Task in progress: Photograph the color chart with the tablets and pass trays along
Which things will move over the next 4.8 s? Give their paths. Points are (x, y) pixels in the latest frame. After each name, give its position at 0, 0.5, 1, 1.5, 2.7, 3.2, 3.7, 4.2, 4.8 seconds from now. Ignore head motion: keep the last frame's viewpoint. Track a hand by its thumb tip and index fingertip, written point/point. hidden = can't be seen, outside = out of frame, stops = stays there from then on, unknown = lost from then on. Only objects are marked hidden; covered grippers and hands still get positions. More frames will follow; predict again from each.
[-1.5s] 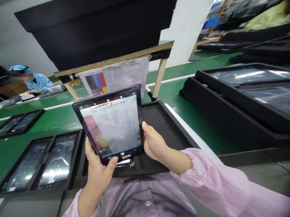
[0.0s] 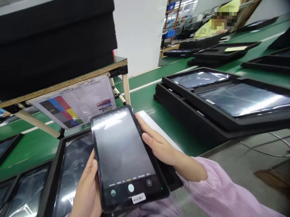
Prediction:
black tablet with barcode sticker: (126, 157) (128, 155) (132, 157) (135, 159) (131, 160) stops
left hand: (96, 157)/(95, 149) (100, 156)/(99, 149) (111, 154)/(109, 146) (124, 136)/(134, 132) (86, 162)/(95, 156) (127, 126)/(134, 124) (127, 126)/(134, 125) (121, 127)/(130, 121) (60, 175)/(72, 165)
right hand: (141, 131)/(134, 114) (146, 125)/(137, 111) (134, 128)/(128, 123) (135, 136)/(136, 127) (134, 132)/(133, 130) (132, 135)/(133, 126) (131, 137)/(133, 128) (133, 135)/(131, 127) (131, 143)/(123, 143)

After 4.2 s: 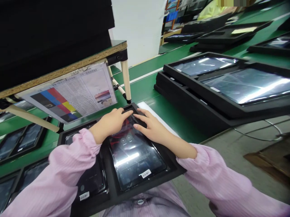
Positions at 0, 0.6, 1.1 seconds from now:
left hand: (121, 119)/(130, 112) (62, 169)/(73, 158) (74, 169)/(80, 158)
right hand: (134, 126)/(132, 118) (132, 135)/(124, 135) (140, 135)/(135, 139)

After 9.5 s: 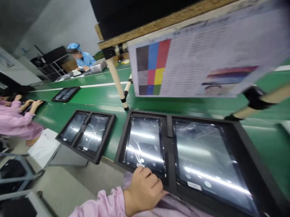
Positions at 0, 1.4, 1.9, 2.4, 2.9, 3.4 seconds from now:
white foam strip: hidden hidden (208, 151) (212, 152) outside outside
left hand: (169, 190)/(158, 184) (165, 189)/(162, 183) (139, 174)/(141, 163) (158, 188)/(161, 176) (209, 202)/(214, 187) (152, 179)/(159, 169)

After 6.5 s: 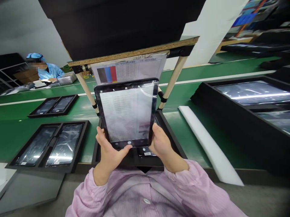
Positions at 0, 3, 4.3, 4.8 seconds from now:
black tablet with barcode sticker: (128, 115) (116, 137) stops
black tablet with barcode sticker: (146, 151) (115, 114) (124, 115) (128, 130)
left hand: (129, 143)/(96, 128) (123, 135)/(108, 120) (124, 141)/(98, 127) (107, 134)/(106, 126)
right hand: (152, 122)/(141, 122) (150, 144)/(148, 113) (149, 122)/(133, 123) (165, 128)/(160, 101)

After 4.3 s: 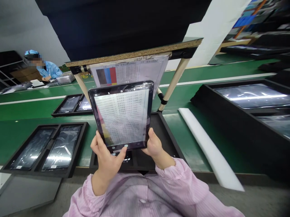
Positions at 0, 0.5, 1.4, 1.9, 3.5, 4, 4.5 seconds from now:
black tablet with barcode sticker: (123, 118) (129, 133) (149, 138) (146, 142) stops
black foam tray holding two tablets: (77, 105) (77, 105) (77, 105) (77, 105) hidden hidden (124, 109)
left hand: (124, 146)/(96, 132) (106, 138)/(105, 129) (136, 136)/(133, 130) (111, 142)/(111, 136) (96, 139)/(95, 133) (95, 139)/(95, 135) (95, 139)/(97, 136)
right hand: (150, 127)/(133, 127) (168, 136)/(161, 106) (160, 138)/(155, 137) (157, 136)/(152, 129) unknown

